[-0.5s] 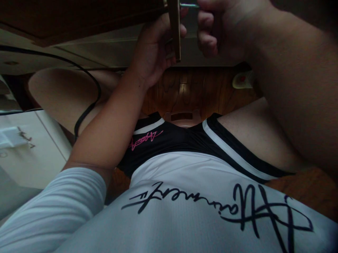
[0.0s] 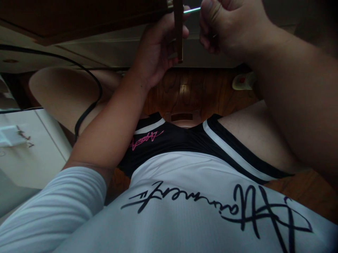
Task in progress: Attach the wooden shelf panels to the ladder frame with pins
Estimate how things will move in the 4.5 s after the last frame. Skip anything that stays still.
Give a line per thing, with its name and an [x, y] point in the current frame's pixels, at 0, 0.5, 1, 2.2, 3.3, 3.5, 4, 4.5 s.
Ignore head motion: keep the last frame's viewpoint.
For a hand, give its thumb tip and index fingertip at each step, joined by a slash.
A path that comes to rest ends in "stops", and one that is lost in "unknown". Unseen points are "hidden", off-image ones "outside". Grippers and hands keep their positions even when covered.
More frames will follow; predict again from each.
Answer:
right hand: outside/[209, 31] outside/[209, 27] outside/[206, 30] [209, 2]/[213, 8] outside/[212, 20] outside/[208, 28] outside/[209, 22] [203, 8]/[210, 12]

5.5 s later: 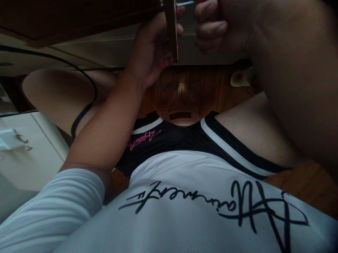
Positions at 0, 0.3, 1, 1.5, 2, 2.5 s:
right hand: outside/[206, 3] [197, 5]/[204, 9] outside/[196, 28] outside/[206, 3] outside/[205, 12] outside/[198, 29]

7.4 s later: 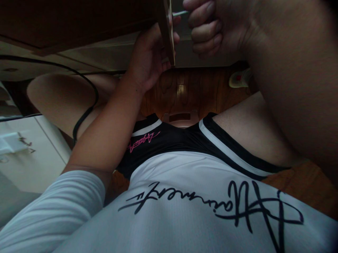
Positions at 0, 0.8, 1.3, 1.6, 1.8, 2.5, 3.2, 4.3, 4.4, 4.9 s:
small metal screwdriver: [183, 13] [181, 3] [182, 8] [181, 3] [182, 11] [182, 11] [180, 7] [184, 7] [183, 6] [183, 13]
left hand: [165, 22]/[180, 21] [171, 12]/[172, 14] [171, 11]/[174, 15] [170, 12]/[172, 15] [171, 11]/[173, 14] [169, 15]/[173, 18] [170, 12]/[172, 18] stops
right hand: [196, 0]/[211, 4] outside/[196, 26] [181, 5]/[207, 6] outside/[198, 23] [184, 8]/[194, 28] [180, 4]/[205, 13] outside/[197, 21] [182, 0]/[191, 30] [182, 1]/[190, 32] [185, 14]/[196, 31]

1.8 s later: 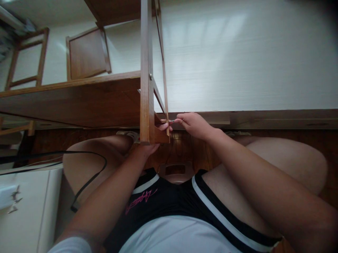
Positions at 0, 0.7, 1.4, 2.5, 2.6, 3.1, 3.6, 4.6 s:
wooden ladder frame with attached shelves: [144, 78] [142, 80] [143, 81] [146, 82] [144, 81] [144, 81] [144, 82] [151, 83]
right hand: [176, 121]/[182, 126] [174, 119]/[186, 123] [174, 118]/[183, 127] [175, 120]/[180, 128] [175, 121]/[180, 129] [177, 123]/[183, 128] [177, 121]/[181, 127] [171, 119]/[176, 121]

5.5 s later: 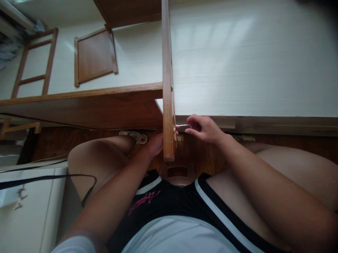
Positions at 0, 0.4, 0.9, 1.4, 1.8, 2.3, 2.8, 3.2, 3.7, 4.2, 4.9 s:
small metal screwdriver: [185, 126] [184, 125] [184, 126] [183, 125] [183, 125] [183, 125] [183, 125] [183, 125] [184, 122] [190, 102] [186, 86]
wooden ladder frame with attached shelves: [166, 89] [164, 87] [162, 87] [159, 86] [160, 87] [156, 88] [156, 88] [155, 89] [155, 86] [158, 78] [158, 44]
left hand: [175, 129]/[178, 128] [175, 129]/[177, 127] [175, 129]/[177, 128] [175, 129]/[177, 127] [174, 129]/[175, 127] [175, 129]/[176, 126] [174, 129]/[173, 125] [174, 128]/[173, 125] [175, 128]/[177, 125] [173, 127]/[176, 126] [128, 154]/[137, 157]
right hand: [186, 132]/[188, 127] [187, 130]/[183, 126] [186, 128]/[184, 129] [185, 125]/[187, 131] [184, 126]/[183, 130] [185, 126]/[183, 128] [185, 126]/[183, 126] [184, 125]/[185, 130] [186, 122]/[188, 129] [201, 94]/[199, 119] [201, 66]/[199, 111]

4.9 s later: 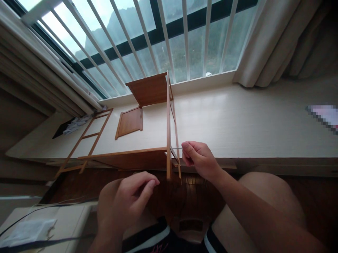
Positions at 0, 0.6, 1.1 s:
left hand: [154, 181]/[158, 184] [160, 154]/[164, 150] [162, 153]/[165, 150]
right hand: [183, 143]/[188, 159] [179, 150]/[185, 160] [180, 145]/[189, 160]

